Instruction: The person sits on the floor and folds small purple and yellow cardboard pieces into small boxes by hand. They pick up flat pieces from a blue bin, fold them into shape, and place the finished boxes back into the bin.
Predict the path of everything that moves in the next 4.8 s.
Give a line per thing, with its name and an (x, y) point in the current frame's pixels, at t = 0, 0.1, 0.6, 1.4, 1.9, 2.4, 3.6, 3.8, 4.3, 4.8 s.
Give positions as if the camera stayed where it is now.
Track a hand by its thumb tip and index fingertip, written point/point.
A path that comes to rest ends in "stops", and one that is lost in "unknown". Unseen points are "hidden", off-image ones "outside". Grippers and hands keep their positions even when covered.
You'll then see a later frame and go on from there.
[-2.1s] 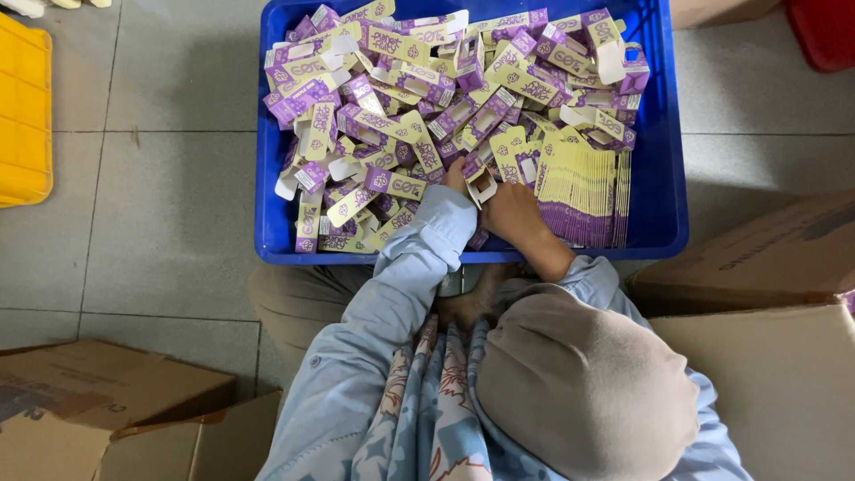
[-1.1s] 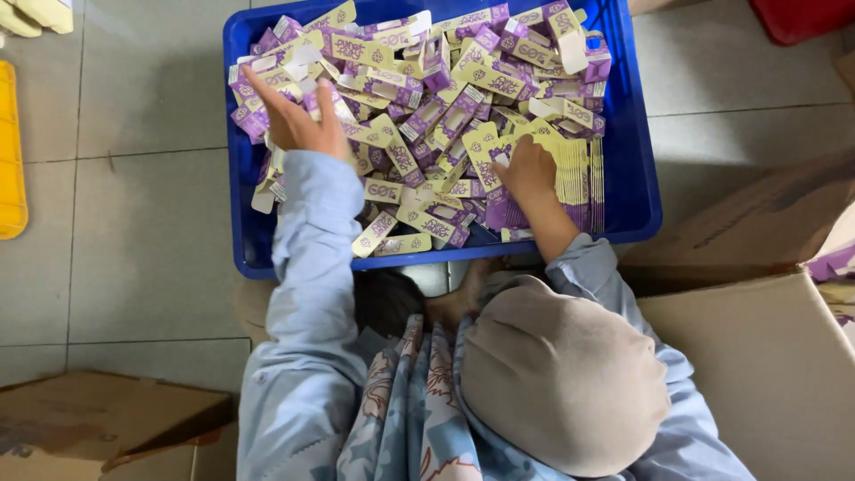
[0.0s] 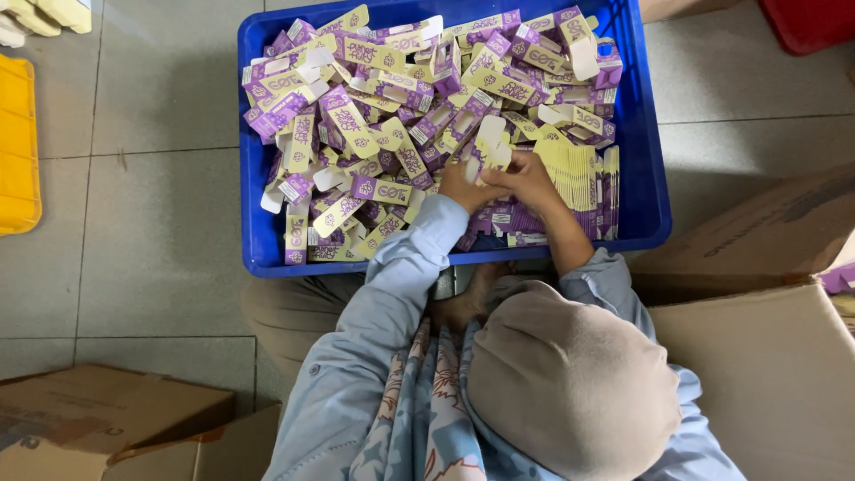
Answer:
small purple and yellow box: (486, 150) (489, 150) (477, 157) (465, 144) (484, 157) (495, 165) (498, 181) (496, 181) stops
left hand: (512, 193)/(494, 176) (507, 186)/(499, 182) (481, 185)/(473, 179) (484, 156)/(466, 143) (490, 168)/(472, 134) (503, 176)/(486, 141) (502, 187)/(503, 159) (499, 185)/(500, 161) (489, 182)/(493, 162) (508, 196)/(484, 163)
right hand: (481, 174)/(484, 166) (494, 167)/(498, 166) (504, 202)/(467, 153) (487, 178)/(494, 128) (492, 169)/(494, 133) (503, 172)/(504, 142) (510, 171)/(517, 172) (506, 173)/(507, 165) (498, 174)/(503, 161) (508, 175)/(513, 188)

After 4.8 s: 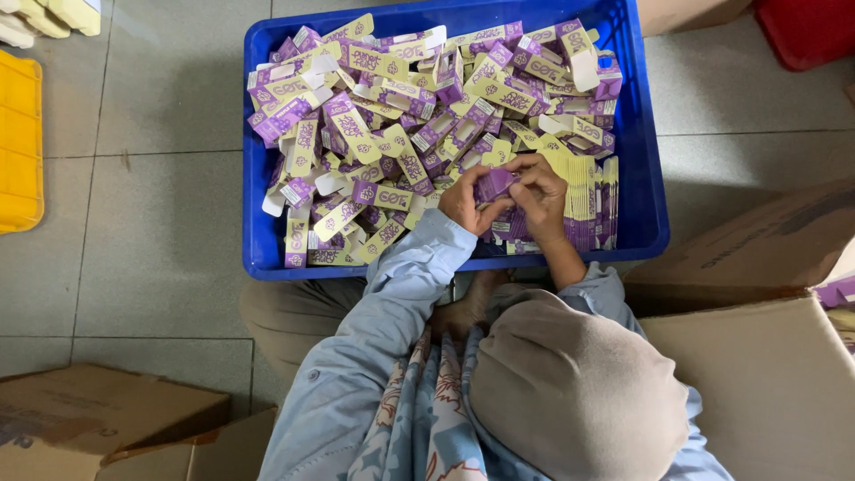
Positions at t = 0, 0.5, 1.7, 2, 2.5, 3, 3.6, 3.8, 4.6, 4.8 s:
small purple and yellow box: (493, 187) (488, 191) (487, 194) (488, 199) (495, 204) (495, 176) (499, 173) (495, 173) (289, 78) (279, 129)
left hand: (510, 204)/(486, 170) (510, 198)/(495, 168) (507, 208)/(497, 171) (511, 206)/(499, 177) (504, 201)/(503, 181) (498, 192)/(478, 145) (502, 191)/(495, 150) (502, 189)/(493, 151) (319, 69)/(238, 47) (350, 77)/(270, 52)
right hand: (510, 182)/(515, 195) (496, 192)/(503, 179) (493, 199)/(494, 188) (497, 198)/(497, 196) (497, 202)/(515, 174) (492, 184)/(498, 151) (497, 185)/(515, 149) (494, 184)/(499, 170) (503, 182)/(509, 166) (477, 189)/(506, 150)

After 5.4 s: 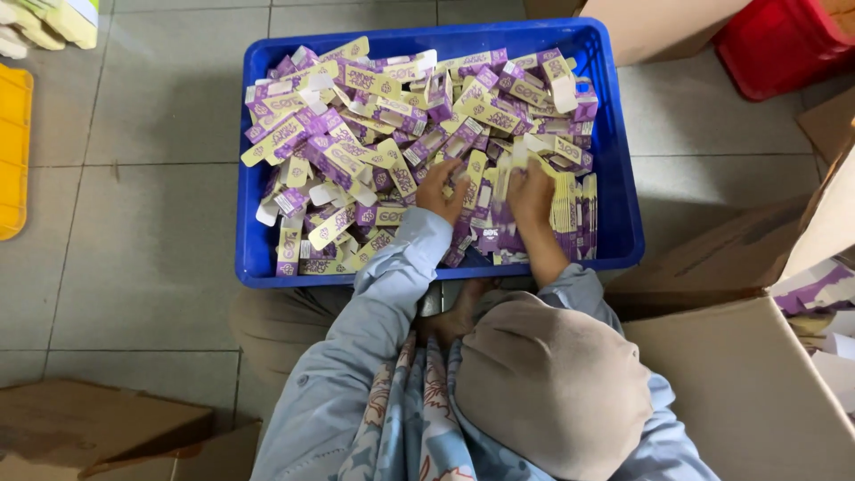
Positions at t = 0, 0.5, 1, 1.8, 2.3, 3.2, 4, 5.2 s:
small purple and yellow box: (513, 176) (471, 172) (476, 165) (466, 167) (470, 183) (467, 180) (480, 194) (471, 187)
left hand: (469, 178)/(461, 160) (489, 212)/(483, 195) (477, 188)/(472, 197) (475, 190)/(466, 187) (499, 196)/(473, 153) (473, 186)/(445, 152) (488, 205)/(471, 171) (479, 200)/(481, 191)
right hand: (514, 172)/(519, 171) (454, 196)/(462, 171) (465, 190)/(469, 191) (478, 175)/(482, 172) (487, 183)/(485, 187) (478, 197)/(481, 151) (496, 173)/(493, 171) (482, 188)/(486, 179)

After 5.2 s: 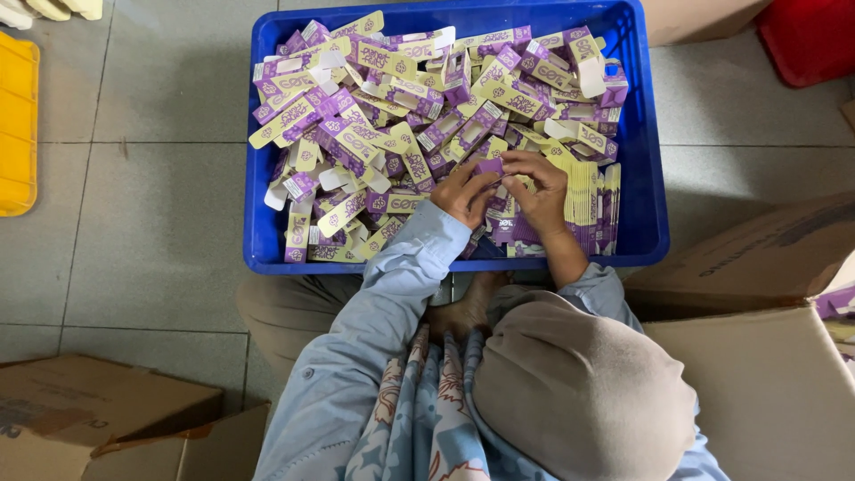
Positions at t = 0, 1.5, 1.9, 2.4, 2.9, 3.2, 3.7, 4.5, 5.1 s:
small purple and yellow box: (488, 175) (492, 175) (494, 177) (491, 180) (494, 183) (497, 187) (505, 188) (370, 89) (370, 89)
small purple and yellow box: hidden hidden hidden hidden hidden hidden hidden (493, 180) (468, 157)
left hand: (495, 188)/(498, 179) (496, 188)/(497, 180) (488, 187)/(499, 175) (484, 184)/(488, 168) (482, 184)/(493, 172) (484, 189)/(500, 175) (491, 193)/(504, 177) (449, 146)/(425, 125) (496, 183)/(478, 156)
right hand: (499, 176)/(503, 167) (504, 176)/(508, 177) (504, 179)/(505, 185) (493, 188)/(497, 168) (502, 184)/(502, 181) (505, 188)/(509, 185) (501, 184)/(515, 155) (470, 193)/(505, 177) (457, 204)/(474, 166)

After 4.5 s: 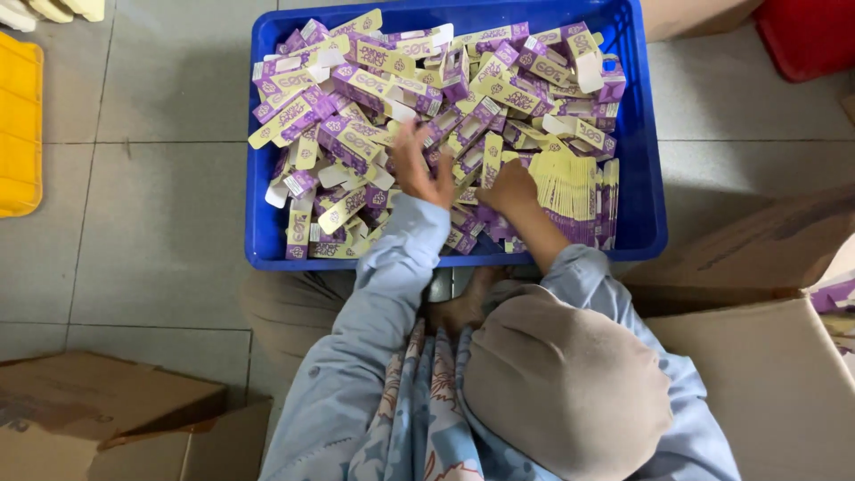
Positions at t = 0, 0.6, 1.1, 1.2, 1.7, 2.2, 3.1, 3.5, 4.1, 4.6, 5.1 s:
small purple and yellow box: (500, 176) (474, 154) (478, 157) (486, 157) (499, 157) (514, 152) (489, 175) (489, 183) (488, 188) (492, 192) (485, 188)
left hand: (453, 143)/(430, 121) (502, 179)/(484, 152) (474, 145)/(440, 142) (480, 166)/(424, 111) (500, 186)/(485, 141) (514, 188)/(475, 131) (499, 188)/(481, 143) (509, 190)/(498, 153) (505, 183)/(498, 169) (508, 195)/(500, 177) (503, 196)/(488, 172)
right hand: (476, 189)/(512, 173) (462, 202)/(480, 163) (488, 181)/(495, 169) (497, 182)/(505, 163) (489, 175)/(518, 128) (526, 154)/(553, 122) (490, 183)/(507, 156) (496, 178)/(505, 158) (490, 182)/(498, 181) (509, 179)/(503, 176) (492, 195)/(494, 180)

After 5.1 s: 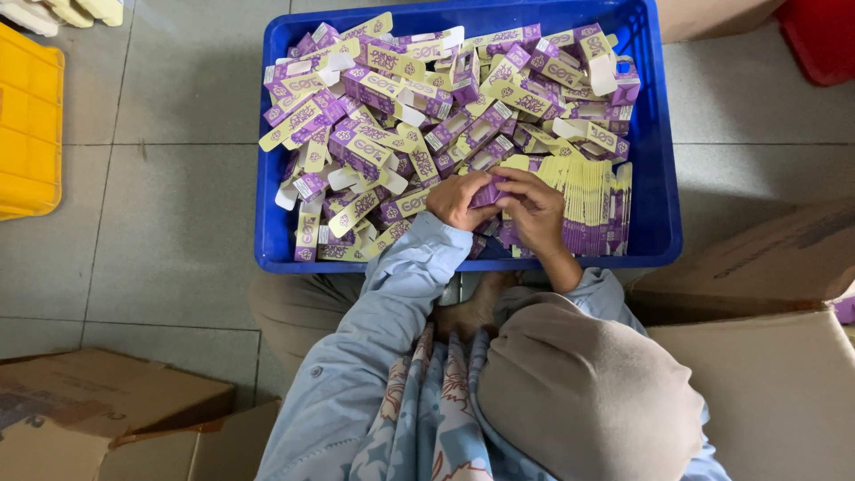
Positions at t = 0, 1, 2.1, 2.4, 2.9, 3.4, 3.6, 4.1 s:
small purple and yellow box: (488, 192) (488, 188) (494, 194) (469, 186) (491, 186) (490, 169) (484, 164) (488, 182)
left hand: (505, 201)/(491, 176) (504, 193)/(486, 170) (513, 204)/(505, 191) (449, 144)/(452, 152) (463, 157)/(466, 175) (455, 150)/(453, 147) (467, 152)/(456, 141) (514, 186)/(493, 178)
right hand: (495, 199)/(497, 185) (490, 198)/(504, 171) (499, 199)/(514, 180) (497, 196)/(501, 167) (480, 199)/(487, 169) (523, 186)/(520, 170) (515, 186)/(504, 173) (527, 171)/(516, 192)

